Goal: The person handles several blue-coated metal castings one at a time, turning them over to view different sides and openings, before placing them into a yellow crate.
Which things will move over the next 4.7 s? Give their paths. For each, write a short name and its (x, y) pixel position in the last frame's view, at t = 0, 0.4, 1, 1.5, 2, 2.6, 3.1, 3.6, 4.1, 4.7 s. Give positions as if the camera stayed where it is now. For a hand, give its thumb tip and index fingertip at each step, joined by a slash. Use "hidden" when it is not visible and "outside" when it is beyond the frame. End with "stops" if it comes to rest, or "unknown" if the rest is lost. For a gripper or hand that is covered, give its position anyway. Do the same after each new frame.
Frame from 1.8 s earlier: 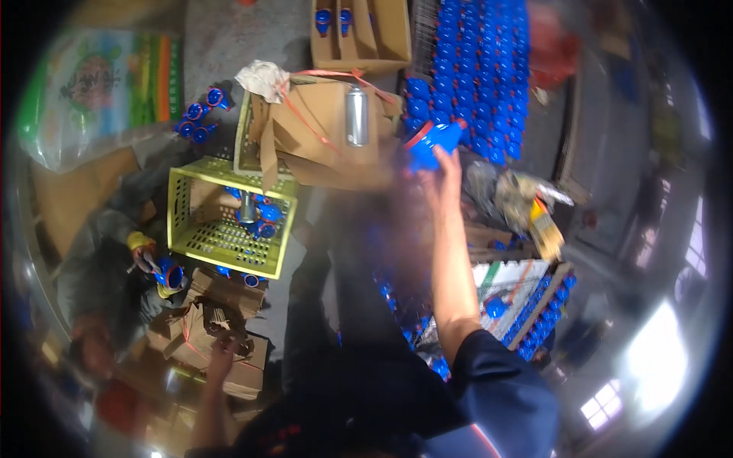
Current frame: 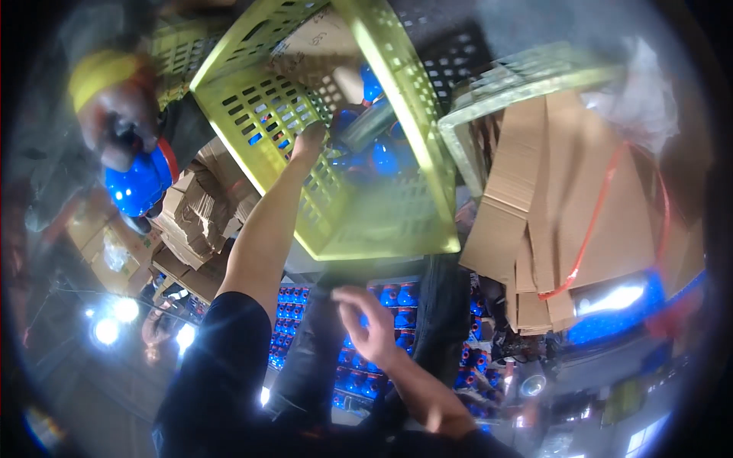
blue casting with side pipe: hidden (356, 166) (356, 166) (356, 166) (356, 166) (371, 119) (312, 156) (346, 252) (263, 229) (230, 228)
left hand: (323, 134)/(321, 123) (350, 195)/(347, 174) (267, 210)/(260, 190) (293, 212)/(273, 169) (273, 195)/(264, 170) (353, 85)/(351, 90) (268, 108)/(288, 102) (299, 196)/(330, 188) (229, 201)/(255, 171) (213, 214)/(234, 190)
right hand: (344, 310)/(345, 293) (368, 271)/(363, 260) (416, 221)/(411, 210) (417, 222)/(412, 212) (418, 221)/(409, 215) (422, 218)/(414, 213) (400, 220)/(407, 205) (362, 277)/(409, 262) (311, 236)/(337, 212) (269, 224)/(278, 193)

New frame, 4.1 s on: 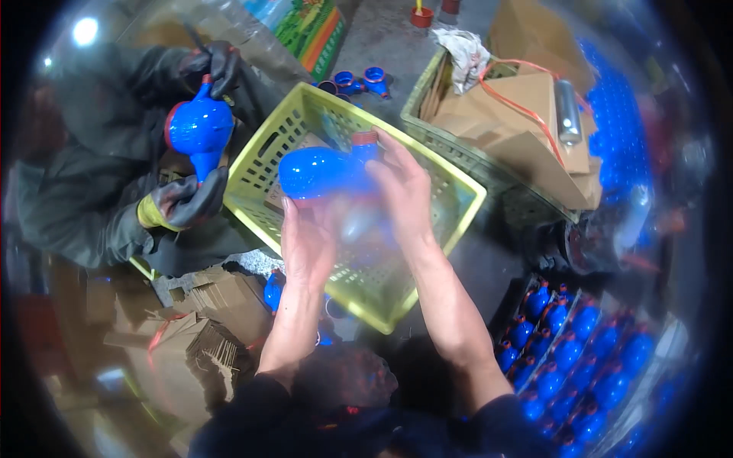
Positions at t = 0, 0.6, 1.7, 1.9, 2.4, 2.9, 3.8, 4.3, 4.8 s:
blue casting with side pipe: (328, 173) (295, 182) (315, 149) (304, 149) (242, 138) (198, 149) stops
round blue casting with wide red opening: (200, 127) (200, 127) (183, 160) (213, 267) (314, 267) (333, 244) (395, 210) stops
left hand: (282, 200)/(302, 178) (264, 217)/(285, 192) (186, 172)/(149, 131) (205, 275)/(184, 227) (270, 270)/(307, 252) (295, 236)/(341, 230) (364, 203)/(369, 192) (362, 201)/(375, 200) (360, 207)/(373, 205)
right hand: (370, 168)/(378, 131) (334, 155)/(337, 125) (351, 115)/(347, 93) (340, 113)/(334, 96) (265, 102)/(274, 91) (329, 219)/(319, 192) (420, 192)/(396, 201) (418, 192)/(399, 203) (421, 199)/(410, 193)

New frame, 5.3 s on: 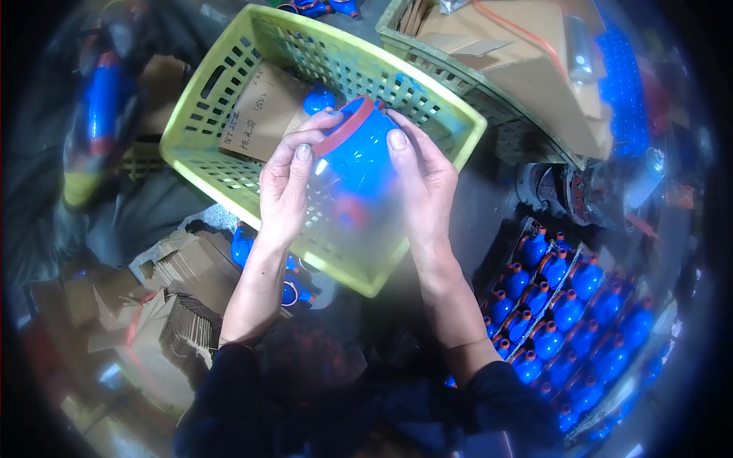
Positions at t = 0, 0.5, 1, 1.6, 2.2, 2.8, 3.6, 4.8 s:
round blue casting with wide red opening: (357, 152) (366, 150) (536, 202) (624, 317) hidden hidden (665, 338) (512, 233)
left hand: (308, 147)/(328, 139) (316, 143)/(338, 131) (515, 188)/(533, 167) (580, 361)/(646, 277) unknown
right hand: (390, 134)/(393, 114) (400, 137)/(408, 110) (591, 184)/(555, 135) (681, 293)/(685, 171) unknown

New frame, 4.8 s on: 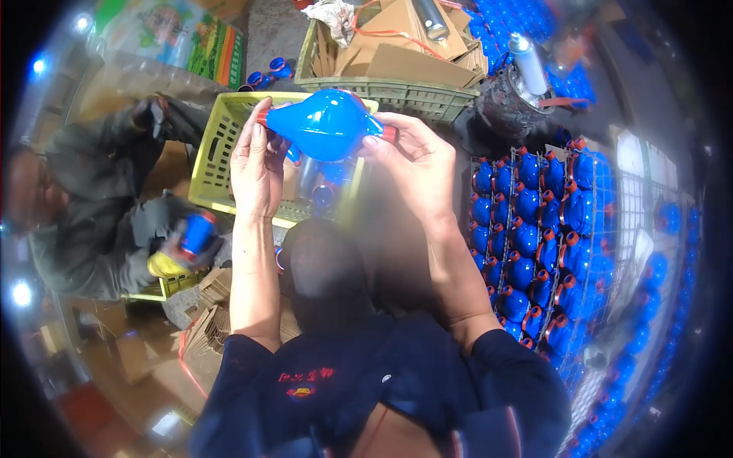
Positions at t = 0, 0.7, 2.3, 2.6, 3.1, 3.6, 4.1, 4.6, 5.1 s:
round blue casting with wide red opening: (326, 125) (325, 131) (332, 139) (333, 141) (332, 143) (334, 141) (327, 146) (317, 146) (322, 150)
left hand: (254, 123)/(266, 101) (255, 139)/(268, 126) (267, 159)/(277, 155) (267, 153)/(281, 153) (265, 163)/(280, 151) (279, 165)/(275, 146) (261, 159)/(264, 153) (251, 154)/(261, 160) (255, 159)/(272, 173)
right hand: (370, 141)/(375, 118) (390, 134)/(383, 108) (383, 120)/(375, 106) (383, 122)/(375, 111) (383, 121)/(376, 108) (388, 119)/(377, 116) (377, 121)/(365, 134) (367, 126)/(366, 149) (373, 123)/(364, 148)

